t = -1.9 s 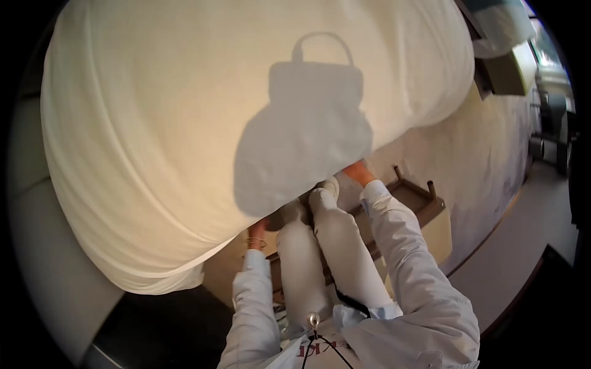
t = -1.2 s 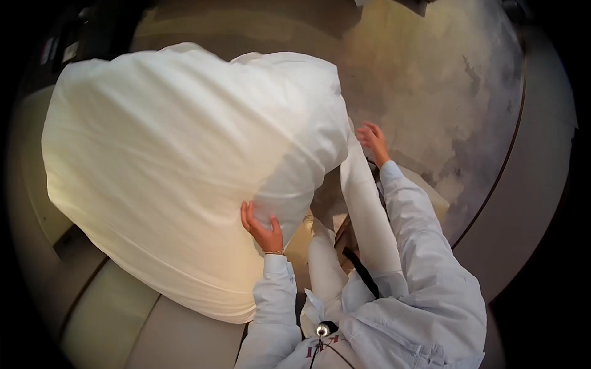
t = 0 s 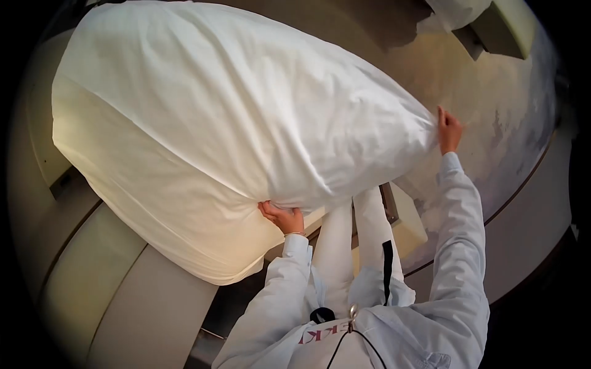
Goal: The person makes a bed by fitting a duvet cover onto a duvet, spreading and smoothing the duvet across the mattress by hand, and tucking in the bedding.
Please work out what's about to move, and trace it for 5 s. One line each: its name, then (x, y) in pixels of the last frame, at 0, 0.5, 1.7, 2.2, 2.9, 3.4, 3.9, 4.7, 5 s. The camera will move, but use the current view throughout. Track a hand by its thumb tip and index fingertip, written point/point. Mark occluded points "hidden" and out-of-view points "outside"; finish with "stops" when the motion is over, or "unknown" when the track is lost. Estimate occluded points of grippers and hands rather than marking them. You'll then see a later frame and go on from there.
white duvet: (217, 134) (165, 133) (165, 133) (165, 133) (165, 133) (165, 133) (56, 90) (45, 80) (44, 82)
left hand: (292, 203)/(267, 199) (289, 205)/(286, 193) unknown
right hand: (441, 109)/(444, 117) (403, 178)/(395, 181) unknown

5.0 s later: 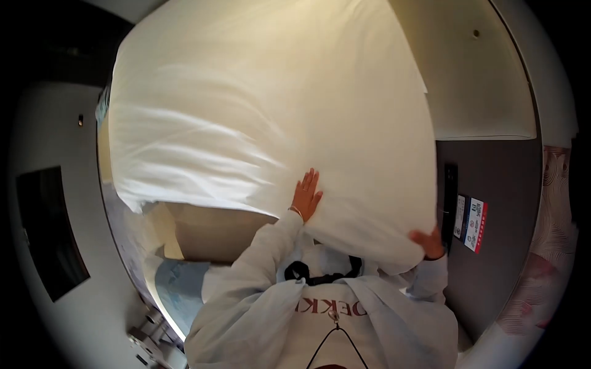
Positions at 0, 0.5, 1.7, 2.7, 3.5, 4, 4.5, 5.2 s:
white duvet: (268, 106) (256, 157) (274, 157) (238, 160) (243, 163) (247, 166) stops
left hand: (322, 194)/(316, 174) (247, 206)/(260, 199) (291, 185)/(281, 175) (271, 225)/(280, 219) (221, 192)/(222, 194) (209, 201)/(211, 204) (211, 209)/(212, 211) (231, 221)/(228, 221)
right hand: (412, 234)/(411, 211) (432, 229)/(422, 217) (432, 225)/(440, 208) (271, 218)/(271, 215) (320, 199)/(315, 202) (329, 221)/(326, 219) (333, 229)/(333, 225) (319, 230)/(320, 228)

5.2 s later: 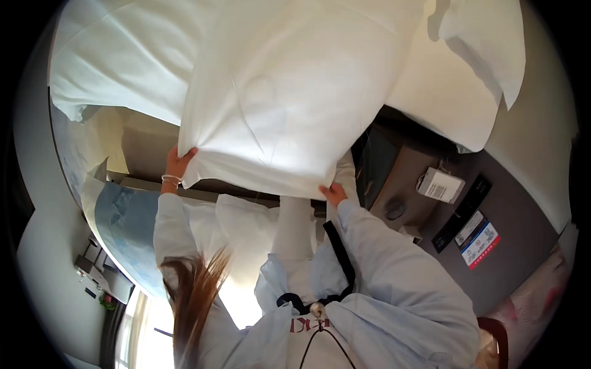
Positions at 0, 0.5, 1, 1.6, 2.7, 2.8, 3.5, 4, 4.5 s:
white duvet: (245, 69) outside outside outside outside outside outside (49, 68) hidden
left hand: (196, 150)/(191, 147) (237, 159)/(234, 166) (210, 221)/(209, 231) (104, 266)/(111, 278) (37, 250)/(41, 257) (30, 238)/(33, 245) (23, 167)/(23, 172) (25, 145)/(24, 149) unknown
right hand: (320, 187)/(319, 183) (366, 168)/(363, 163) (140, 268)/(141, 250) (41, 233)/(44, 225) unknown

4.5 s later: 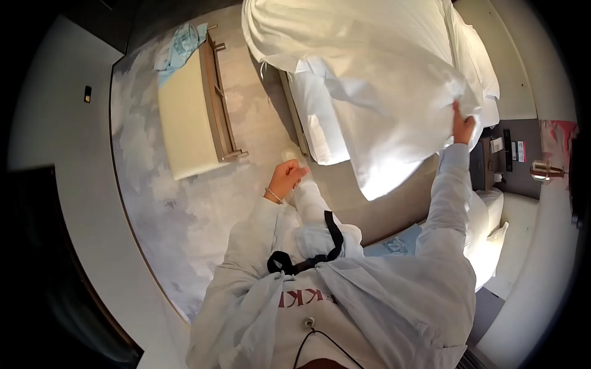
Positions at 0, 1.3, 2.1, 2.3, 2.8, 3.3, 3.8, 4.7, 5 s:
white duvet: (379, 74) outside outside outside outside outside (382, 82) stops
left hand: (307, 172)/(293, 180) (219, 3)/(217, 5) outside outside outside outside outside outside outside
right hand: (455, 104)/(457, 109) outside outside outside outside outside outside outside outside

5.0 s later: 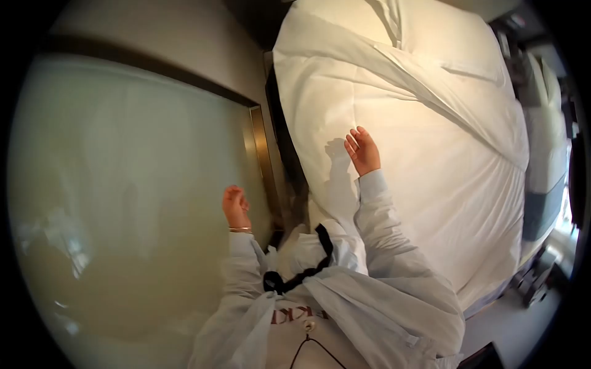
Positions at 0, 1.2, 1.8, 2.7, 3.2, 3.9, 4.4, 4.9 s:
white duvet: (416, 152) (415, 139) (424, 108) (463, 233) (412, 217) (408, 173) (400, 167) (385, 154)
left hand: (238, 192)/(236, 194) (292, 35)/(314, 29) (250, 21)/(250, 15) (331, 284)/(324, 276) (357, 174)/(358, 177) (375, 109)/(375, 108) (345, 106)/(341, 107) (340, 101)/(338, 104)
right hand: (360, 135)/(356, 131) (366, 125)/(367, 124) (324, 60)/(343, 66) (396, 255)/(400, 251) (339, 244)/(343, 249) (296, 164)/(286, 167) (271, 144)/(264, 142) (282, 141)/(285, 138)

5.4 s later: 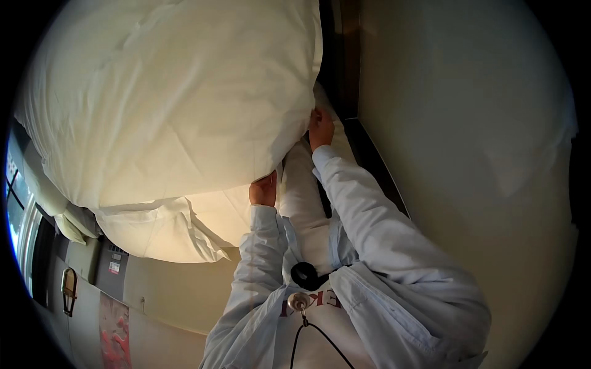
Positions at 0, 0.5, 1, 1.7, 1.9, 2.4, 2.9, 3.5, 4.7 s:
white duvet: (175, 92) (185, 92) (200, 92) (156, 98) (154, 108) (145, 133) (83, 179) (118, 162) (85, 219)
left hand: (268, 177)/(262, 163) (271, 173)/(267, 162) (276, 170)/(277, 161) (258, 176)/(265, 172) (284, 185)/(286, 188) (141, 197)/(149, 178) (117, 232)/(121, 214) (173, 207)/(180, 199) (171, 256)/(161, 248)
right hand: (313, 114)/(316, 109) (339, 97)/(339, 97) (367, 98)/(363, 97) (390, 14)/(385, 13) (373, 14)/(374, 14) (305, 125)/(287, 133) (321, 184)/(305, 171) (324, 164)/(314, 158) (239, 235)/(232, 221)

